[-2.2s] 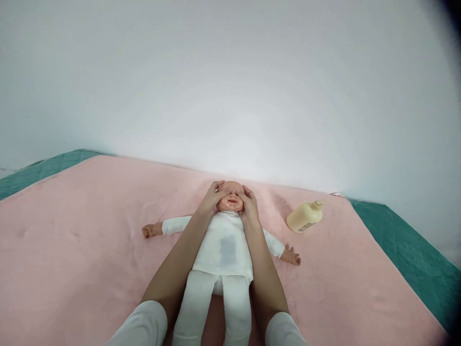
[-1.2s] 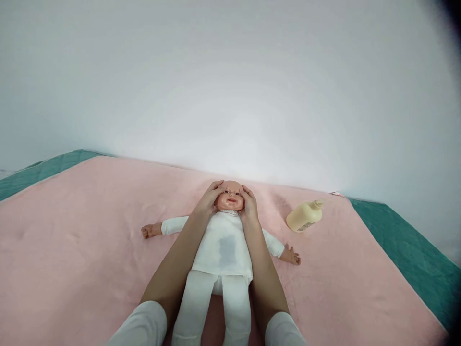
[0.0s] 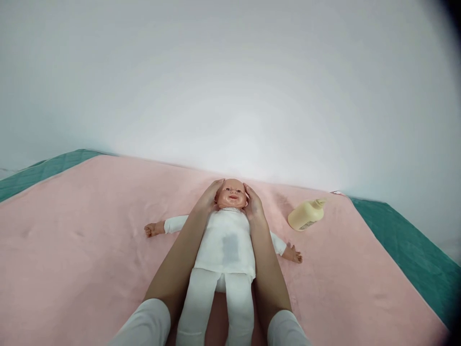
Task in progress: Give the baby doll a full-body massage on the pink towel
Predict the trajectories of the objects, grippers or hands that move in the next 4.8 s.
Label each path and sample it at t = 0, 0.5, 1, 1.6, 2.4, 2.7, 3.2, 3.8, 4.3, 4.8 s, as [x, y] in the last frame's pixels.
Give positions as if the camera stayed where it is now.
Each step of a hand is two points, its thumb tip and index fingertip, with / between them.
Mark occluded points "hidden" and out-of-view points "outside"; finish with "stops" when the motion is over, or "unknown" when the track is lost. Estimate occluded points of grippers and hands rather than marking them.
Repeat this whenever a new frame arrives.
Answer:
left hand: [226, 179]/[226, 183] [228, 180]/[228, 180] [226, 202]/[221, 187] [233, 203]/[225, 182] [233, 203]/[226, 183] [234, 203]/[226, 183] [234, 205]/[224, 183] [234, 205]/[223, 182] [231, 202]/[223, 182] [227, 199]/[222, 183]

